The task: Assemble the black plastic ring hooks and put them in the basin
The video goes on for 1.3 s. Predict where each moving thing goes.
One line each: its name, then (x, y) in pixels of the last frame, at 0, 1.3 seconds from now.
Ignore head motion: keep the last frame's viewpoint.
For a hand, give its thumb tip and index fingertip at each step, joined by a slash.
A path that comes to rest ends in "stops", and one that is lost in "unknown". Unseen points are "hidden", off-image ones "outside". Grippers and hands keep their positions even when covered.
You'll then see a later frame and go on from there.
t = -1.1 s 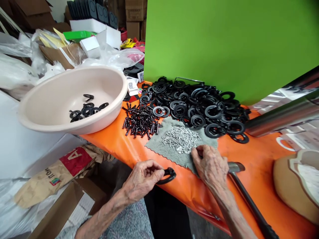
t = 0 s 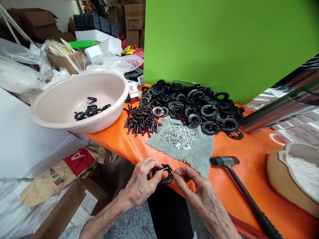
right hand: (175, 173)/(175, 180) (169, 165)/(168, 168)

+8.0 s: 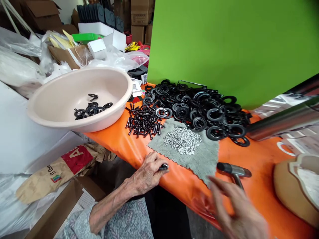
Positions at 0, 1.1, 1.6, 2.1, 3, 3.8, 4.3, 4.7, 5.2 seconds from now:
black plastic ring hook: (163, 167) (164, 172) (163, 173) (163, 195) (168, 210) (163, 211) (162, 212) (162, 215) (159, 218)
left hand: (167, 170)/(169, 169) (163, 173)/(166, 174) (170, 178)/(169, 171) (166, 210)/(168, 190) (162, 211)/(165, 211) (156, 216)/(163, 216) (153, 215)/(162, 211) (153, 215)/(160, 214) (155, 216)/(157, 215)
right hand: (207, 189)/(204, 178) (173, 173)/(174, 180) (173, 181)/(170, 170) (165, 204)/(165, 186) (166, 224)/(165, 197) (162, 227)/(164, 200) (160, 230)/(165, 200) (160, 234)/(164, 204) (155, 234)/(161, 207)

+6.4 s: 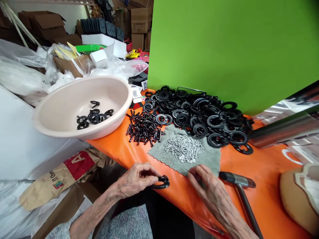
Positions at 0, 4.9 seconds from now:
black plastic ring hook: (161, 182) (89, 105)
left hand: (160, 180)/(162, 180) (98, 101)/(95, 102)
right hand: (189, 173)/(190, 181) (229, 197)/(223, 188)

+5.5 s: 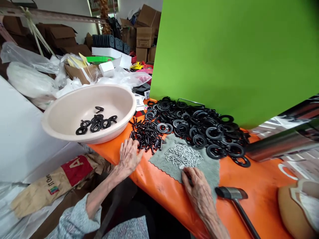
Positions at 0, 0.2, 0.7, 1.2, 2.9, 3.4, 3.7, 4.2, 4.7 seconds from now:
black plastic ring hook: (163, 127) (163, 127) (163, 127) (163, 127) (169, 128) (171, 126) (172, 193) stops
black plastic pin: hidden hidden hidden (158, 170) hidden hidden hidden (188, 198) (176, 188)
left hand: (141, 148)/(139, 147) (139, 150)/(138, 147) (141, 150)/(142, 146) (158, 171)/(158, 171) (165, 133)/(170, 129) (171, 130)/(174, 131) (171, 185)/(174, 183) (172, 206)/(177, 184) (173, 188)/(179, 194)
right hand: (183, 172)/(181, 172) (183, 172)/(183, 174) (187, 174)/(189, 175) (183, 178)/(183, 179) unknown

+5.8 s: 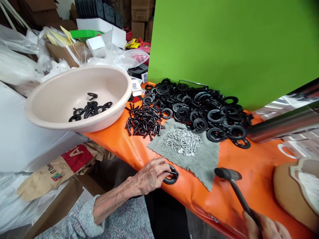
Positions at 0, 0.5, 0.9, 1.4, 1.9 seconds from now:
left hand: (169, 172)/(172, 178) (168, 172)/(171, 178) (167, 172)/(171, 177) (166, 171)/(166, 173) (167, 168)/(167, 171)

